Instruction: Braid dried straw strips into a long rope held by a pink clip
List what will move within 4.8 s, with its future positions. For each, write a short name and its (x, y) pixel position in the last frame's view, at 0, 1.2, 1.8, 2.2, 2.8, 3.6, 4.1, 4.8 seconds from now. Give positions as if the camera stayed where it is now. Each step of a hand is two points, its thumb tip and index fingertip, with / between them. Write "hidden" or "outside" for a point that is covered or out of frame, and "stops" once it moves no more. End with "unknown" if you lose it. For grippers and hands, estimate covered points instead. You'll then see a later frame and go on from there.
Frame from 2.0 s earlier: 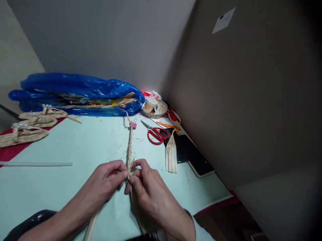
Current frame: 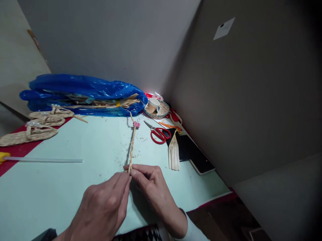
left hand: (127, 181)/(132, 191) (138, 172)/(130, 177) (136, 175)/(132, 182) (134, 177)/(128, 180) (129, 175)/(125, 180) (125, 206)/(140, 190) (140, 174)/(135, 179) (135, 182)/(132, 186)
right hand: (129, 169)/(126, 184) (133, 177)/(130, 181) (130, 202)/(122, 199) (129, 173)/(130, 184) (127, 174)/(129, 194) (129, 173)/(122, 174) (133, 175)/(125, 185) (134, 189)/(125, 199)

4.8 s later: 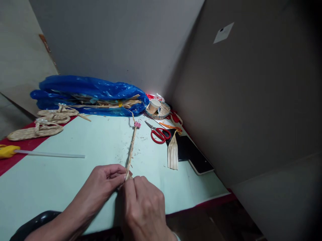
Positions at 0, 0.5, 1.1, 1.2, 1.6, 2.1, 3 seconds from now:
left hand: (133, 178)/(130, 181) (133, 173)/(132, 174) (125, 175)/(121, 184) (124, 176)/(118, 192) (121, 205)/(136, 189) (136, 174)/(134, 177) (136, 173)/(125, 182)
right hand: (132, 183)/(123, 193) (132, 174)/(128, 177) (127, 173)/(127, 183) (127, 172)/(126, 184) (128, 173)/(122, 185) (129, 172)/(124, 183) (136, 177)/(134, 186)

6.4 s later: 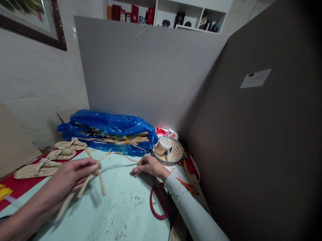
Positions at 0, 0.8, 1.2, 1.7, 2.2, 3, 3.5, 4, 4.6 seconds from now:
braided straw rope: (121, 155) (135, 154) (138, 153) (138, 142) (142, 139) stops
left hand: (109, 160)/(105, 161) (133, 170)/(127, 177) (132, 172)/(128, 180) (132, 171)/(129, 179) (133, 171)/(127, 179) (132, 168)/(131, 165) (133, 173)/(132, 172) (134, 172)/(131, 176) (133, 170)/(125, 179)
right hand: (132, 167)/(138, 170) (134, 152)/(138, 153) (140, 143)/(147, 142) (141, 134)/(139, 130) (140, 154)/(141, 159) (139, 170)/(137, 168) (134, 172)/(141, 173) (138, 175)/(136, 169) (136, 174)/(135, 171)

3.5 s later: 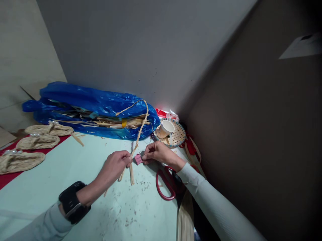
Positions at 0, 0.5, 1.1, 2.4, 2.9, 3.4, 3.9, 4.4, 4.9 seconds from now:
braided straw rope: (144, 122) (144, 122) (145, 123) (147, 125) (147, 123) (145, 124) (144, 127) stops
left hand: (135, 158)/(133, 156) (136, 157)/(133, 161) (135, 156)/(128, 166) (132, 158)/(130, 167) (134, 161)/(129, 169) (137, 169)/(135, 171) (135, 173)/(131, 174) (135, 173)/(130, 179) (137, 174)/(127, 182)
right hand: (137, 159)/(145, 159) (141, 160)/(139, 155) (139, 161)/(137, 157) (138, 159)/(135, 155) (140, 160)/(137, 156) (150, 163)/(145, 156) (132, 174)/(132, 175) (139, 168)/(136, 170) (138, 172)/(134, 173)

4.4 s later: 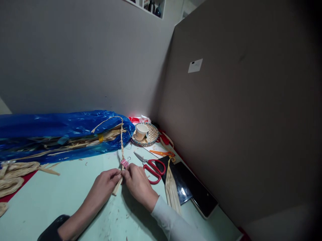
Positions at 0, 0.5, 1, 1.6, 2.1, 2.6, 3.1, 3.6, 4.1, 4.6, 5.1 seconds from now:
braided straw rope: (121, 134) (122, 136) (123, 135) (124, 137) (124, 137) (123, 137) (123, 138) (123, 136) (123, 137) (118, 138) (114, 138)
left hand: (124, 174)/(120, 183) (125, 174)/(119, 185) (124, 174)/(119, 183) (125, 173)/(121, 181) (124, 174)/(122, 178) (122, 174)/(121, 182) (121, 182)/(123, 181) (127, 169)/(125, 171) (129, 172)/(123, 179) (128, 173)/(123, 180) (126, 173)/(119, 181)
right hand: (126, 170)/(125, 174) (127, 174)/(124, 177) (126, 174)/(123, 181) (126, 181)/(124, 184) (127, 175)/(123, 179) (126, 172)/(125, 178) (124, 175)/(122, 178) (124, 173)/(125, 177) (127, 176)/(125, 181) (132, 177)/(128, 185) (123, 189)/(117, 188)

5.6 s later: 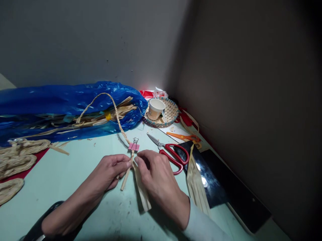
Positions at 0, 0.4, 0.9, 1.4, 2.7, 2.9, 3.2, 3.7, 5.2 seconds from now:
wide dried straw strip: (196, 183) (196, 183) (196, 183) (196, 183) (196, 183) (198, 189) (185, 194) (180, 203) (147, 167)
left hand: (137, 162)/(132, 169) (137, 167)/(135, 172) (133, 163)/(128, 175) (132, 178)/(139, 179) (141, 161)/(134, 167) (142, 161)/(135, 168) (142, 162)/(135, 165) (141, 163)/(136, 163) (142, 161)/(140, 163)
right hand: (137, 159)/(134, 164) (135, 163)/(134, 173) (135, 165)/(133, 171) (136, 164)/(135, 171) (145, 165)/(144, 170) (190, 158)/(192, 163) (195, 170)/(196, 171) (182, 173)/(186, 176) (146, 161)/(144, 160)

